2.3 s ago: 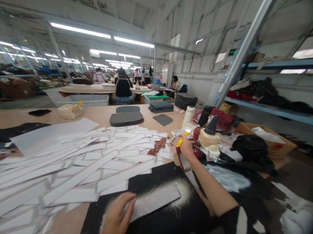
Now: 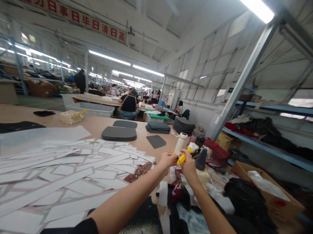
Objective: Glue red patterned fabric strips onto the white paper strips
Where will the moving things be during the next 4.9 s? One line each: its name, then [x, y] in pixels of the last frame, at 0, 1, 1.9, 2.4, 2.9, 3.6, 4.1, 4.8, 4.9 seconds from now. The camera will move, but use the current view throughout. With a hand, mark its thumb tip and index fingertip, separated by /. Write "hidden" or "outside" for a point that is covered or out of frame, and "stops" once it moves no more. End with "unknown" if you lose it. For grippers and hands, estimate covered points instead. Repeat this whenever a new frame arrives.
yellow-handled glue brush: [185, 155] [238, 116] [186, 161] [195, 162] [230, 140] [216, 130] [186, 143] [137, 196] [121, 216]
red patterned fabric strip with pale backing: [175, 164] [184, 158] [175, 161] [165, 135] [154, 131] [202, 157] [182, 181] outside outside
left hand: [179, 157]/[178, 158] [161, 176]/[163, 174] [178, 149]/[179, 152] [155, 114]/[158, 115] [167, 118]/[166, 120] [191, 157]/[197, 152] [189, 161]/[187, 160] [102, 199]/[111, 196] [86, 203]/[94, 206]
right hand: [181, 158]/[180, 153] [228, 117]/[230, 112] [179, 171]/[180, 161] [192, 169]/[189, 162] [230, 147]/[220, 138] [217, 138]/[206, 130] [184, 153]/[179, 142] [119, 201]/[125, 185] [96, 227]/[108, 198]

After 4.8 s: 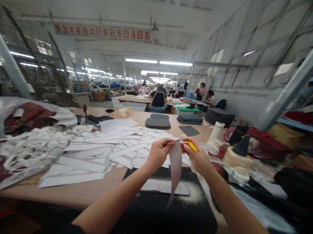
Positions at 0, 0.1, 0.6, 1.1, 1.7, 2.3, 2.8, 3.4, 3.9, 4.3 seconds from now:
yellow-handled glue brush: [192, 146] [185, 152] [181, 180] [169, 164] [197, 184] [197, 186] [193, 185] [157, 173] [196, 160] [143, 169]
red patterned fabric strip with pale backing: [176, 166] [173, 166] [163, 166] [153, 192] [162, 190] [165, 194] [165, 194] [167, 191] stops
left hand: [175, 143]/[178, 144] [170, 142]/[171, 145] [150, 149]/[149, 147] [163, 179]/[162, 177] [131, 183]/[130, 187] [133, 181]/[133, 183] [134, 182]/[135, 177] [137, 197]/[141, 190] stops
right hand: [183, 146]/[183, 141] [176, 152]/[176, 146] [170, 186]/[172, 173] [161, 166]/[162, 159] [186, 183]/[192, 179] [188, 188]/[191, 183] [187, 188]/[187, 180] [152, 175]/[151, 174] [192, 157]/[196, 164] [140, 169]/[141, 170]

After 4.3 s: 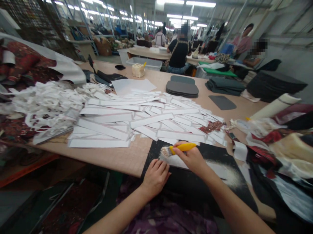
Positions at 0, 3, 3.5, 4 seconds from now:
yellow-handled glue brush: [179, 149] outside outside outside
right hand: [176, 148]/[175, 148] outside outside outside

